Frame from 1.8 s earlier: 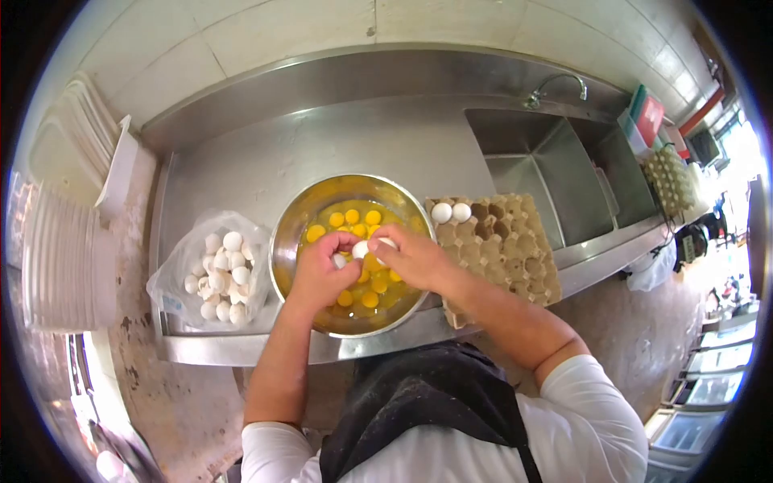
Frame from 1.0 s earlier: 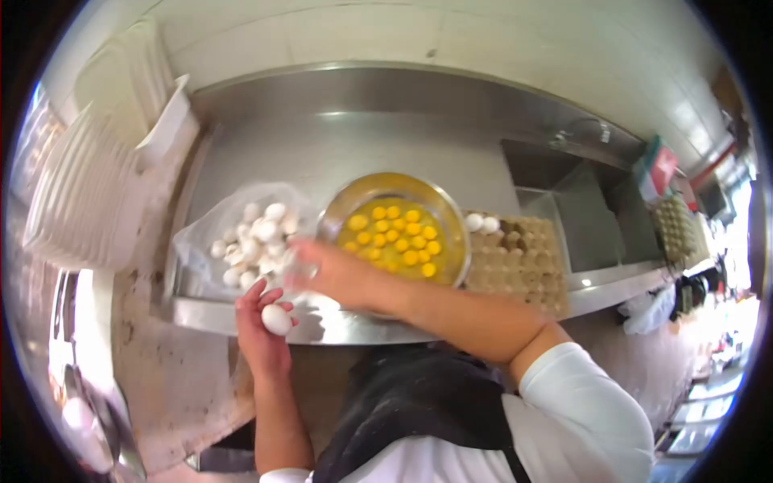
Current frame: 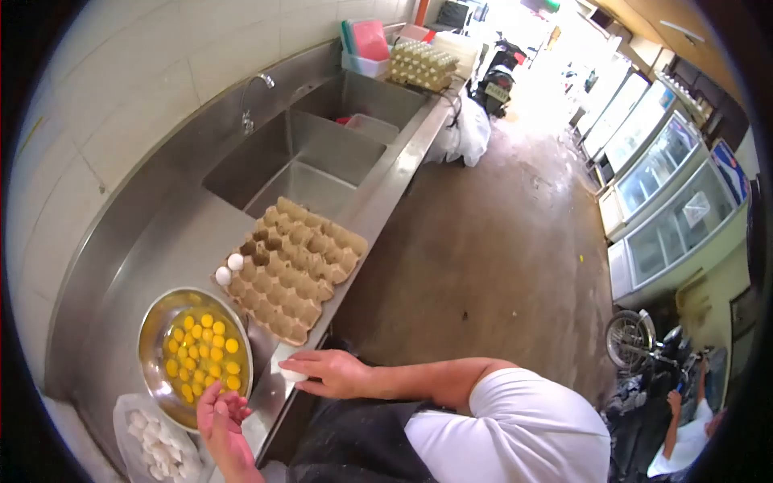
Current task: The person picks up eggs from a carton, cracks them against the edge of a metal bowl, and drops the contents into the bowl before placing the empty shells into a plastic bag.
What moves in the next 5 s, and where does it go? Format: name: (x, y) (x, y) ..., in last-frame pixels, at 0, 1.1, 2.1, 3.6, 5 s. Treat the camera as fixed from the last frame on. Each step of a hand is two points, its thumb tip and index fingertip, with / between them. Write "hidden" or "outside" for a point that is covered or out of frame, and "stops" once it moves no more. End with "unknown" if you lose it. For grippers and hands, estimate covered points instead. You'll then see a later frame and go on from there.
white egg: (292, 371) (232, 376) (204, 366) hidden hidden
white egg: (236, 262) (236, 262) (236, 262) (235, 264) (302, 368)
white egg: (223, 275) (223, 275) (223, 275) (223, 275) (272, 432)
left hand: (217, 399)/(214, 380) (230, 394)/(212, 373) (203, 377)/(195, 363) (180, 343)/(161, 329) (263, 438)/(260, 421)
right hand: (302, 382)/(282, 360) (235, 355)/(225, 369) (194, 348)/(204, 363) (236, 266)/(227, 259) (307, 382)/(290, 361)

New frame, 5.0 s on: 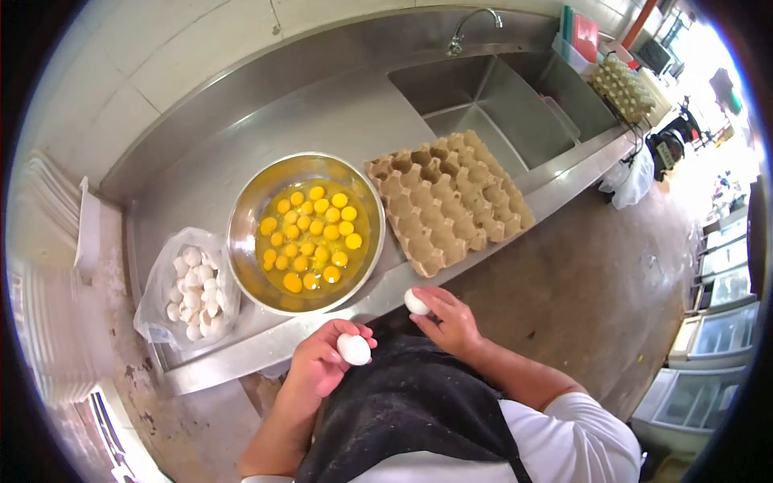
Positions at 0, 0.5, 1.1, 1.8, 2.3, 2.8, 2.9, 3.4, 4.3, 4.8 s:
white egg: (417, 301) (404, 291) (354, 277) (305, 229) (304, 206) (312, 186) (315, 209) (181, 276) hidden hidden
white egg: (354, 349) (336, 343) (326, 293) (285, 244) (280, 223) (257, 248) (230, 275) (296, 286) (423, 299) (423, 296)
left hand: (341, 351)/(352, 333) (355, 325)/(358, 306) (350, 289)/(342, 263) (303, 235)/(297, 225) (297, 212)/(293, 204) (272, 239)/(265, 225) (242, 259)/(233, 249) (183, 314)/(167, 307) (281, 266)/(326, 253) (234, 259)/(281, 241)
right hand: (415, 317)/(416, 289) (407, 300)/(406, 275) (368, 253)/(351, 263) (308, 202)/(311, 233) (303, 184)/(311, 213) (309, 191)/(318, 179) (314, 191)/(317, 195) (179, 291)/(190, 271) (420, 316)/(421, 287) (421, 311)/(425, 288)

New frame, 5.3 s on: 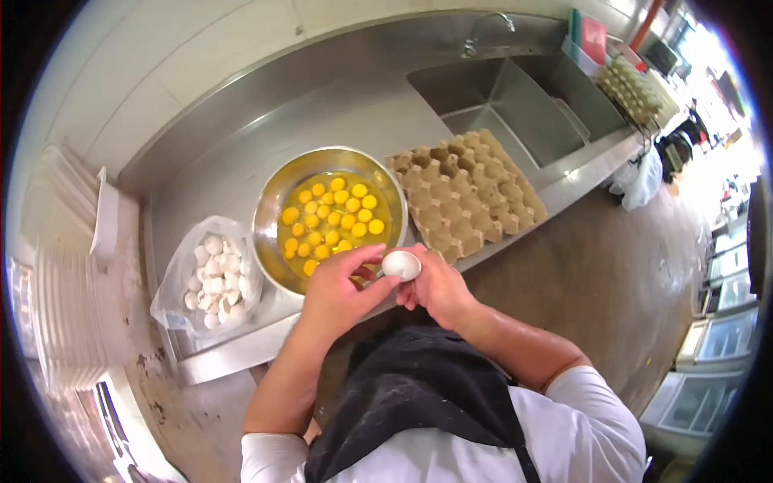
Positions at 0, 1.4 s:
white egg: (401, 266) (372, 192)
left hand: (392, 281)/(382, 249) (240, 270)/(230, 262)
right hand: (418, 246)/(388, 257) (362, 200)/(367, 183)

